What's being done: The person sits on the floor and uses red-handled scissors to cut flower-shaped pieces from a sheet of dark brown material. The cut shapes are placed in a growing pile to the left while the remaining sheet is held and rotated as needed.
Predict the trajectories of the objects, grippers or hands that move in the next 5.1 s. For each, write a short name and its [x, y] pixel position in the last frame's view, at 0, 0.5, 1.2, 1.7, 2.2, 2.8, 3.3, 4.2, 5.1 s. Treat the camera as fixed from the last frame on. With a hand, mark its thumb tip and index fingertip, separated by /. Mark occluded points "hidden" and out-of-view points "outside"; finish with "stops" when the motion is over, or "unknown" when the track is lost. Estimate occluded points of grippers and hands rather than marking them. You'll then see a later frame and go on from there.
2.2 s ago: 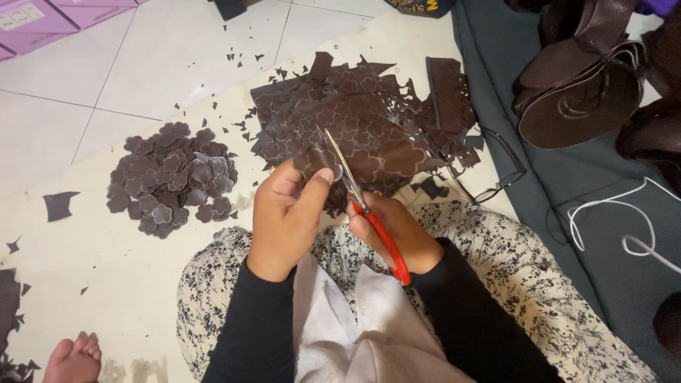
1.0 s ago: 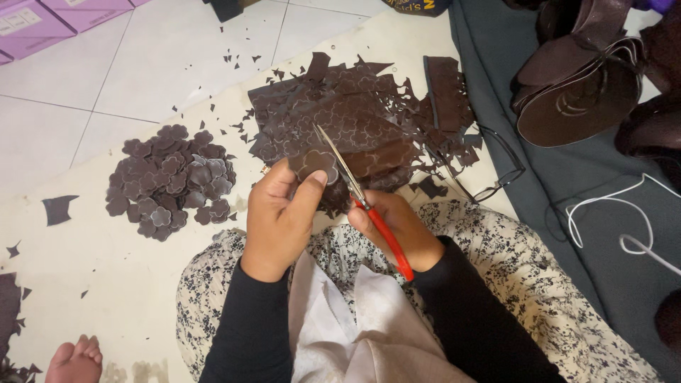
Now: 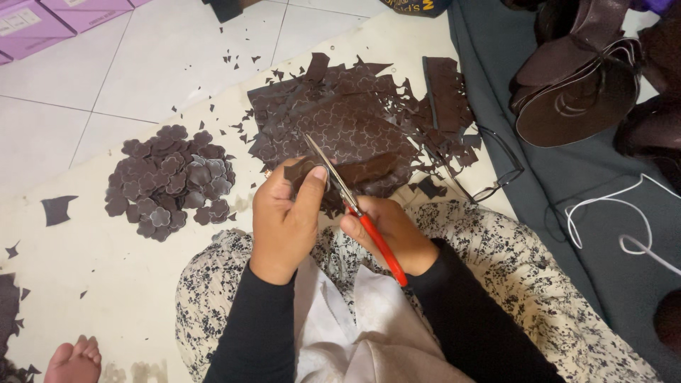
dark brown strip with flower outlines: [368, 169] [368, 178] [370, 173] [370, 170] [367, 162] [369, 171] [367, 177] [367, 185] [367, 185]
right hand: [341, 221]/[358, 231] [347, 224]/[359, 231] [337, 219]/[348, 220] [345, 217]/[356, 227] [341, 224]/[354, 214] [345, 220]/[354, 224] [338, 225]/[352, 224] [345, 231]/[351, 236] [344, 228]/[359, 237]

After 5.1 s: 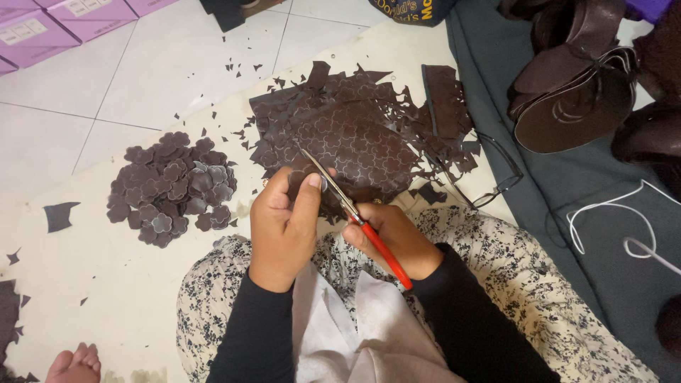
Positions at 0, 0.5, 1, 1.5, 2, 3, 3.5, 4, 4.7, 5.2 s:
left hand: [314, 179]/[325, 181] [320, 180]/[337, 176] [321, 180]/[338, 174] [311, 179]/[322, 180] [316, 181]/[328, 184] [318, 182]/[326, 185] [315, 181]/[323, 184] [314, 181]/[323, 187] [316, 181]/[329, 178] [310, 178]/[315, 185]
right hand: [346, 233]/[360, 242] [344, 230]/[355, 236] [343, 231]/[356, 237] [341, 227]/[355, 238] [347, 232]/[358, 239] [342, 231]/[350, 234] [345, 229]/[358, 239] [339, 233]/[348, 235] [341, 229]/[363, 238] [341, 233]/[344, 239]

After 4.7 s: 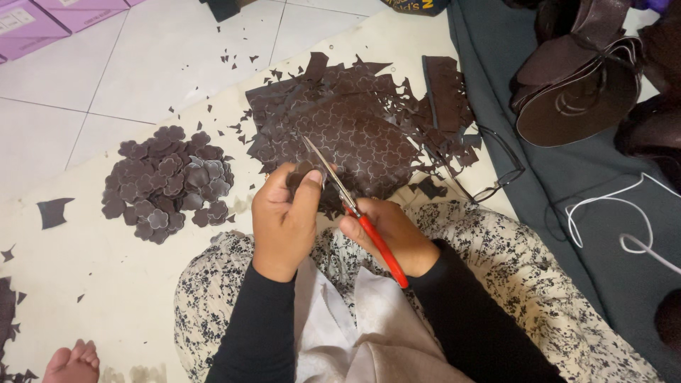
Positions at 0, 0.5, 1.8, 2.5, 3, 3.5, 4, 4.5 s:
left hand: [315, 177]/[328, 173] [308, 173]/[314, 181] [324, 184]/[328, 174] [311, 172]/[321, 166] [310, 173]/[317, 176] [309, 174]/[315, 175] [312, 176]/[320, 166] [309, 181]/[320, 167]
right hand: [340, 225]/[363, 234] [340, 230]/[344, 236] [341, 219]/[350, 231] [338, 225]/[345, 234] [339, 231]/[350, 233] [342, 229]/[352, 235] [338, 230]/[347, 231] [346, 233]/[344, 243]

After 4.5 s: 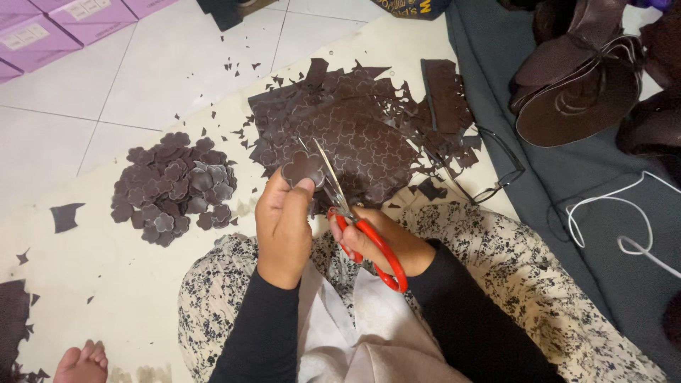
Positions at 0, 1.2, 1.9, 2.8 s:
left hand: [307, 183]/[318, 170] [314, 178]/[322, 178] [311, 175]/[320, 172] [316, 179]/[322, 183]

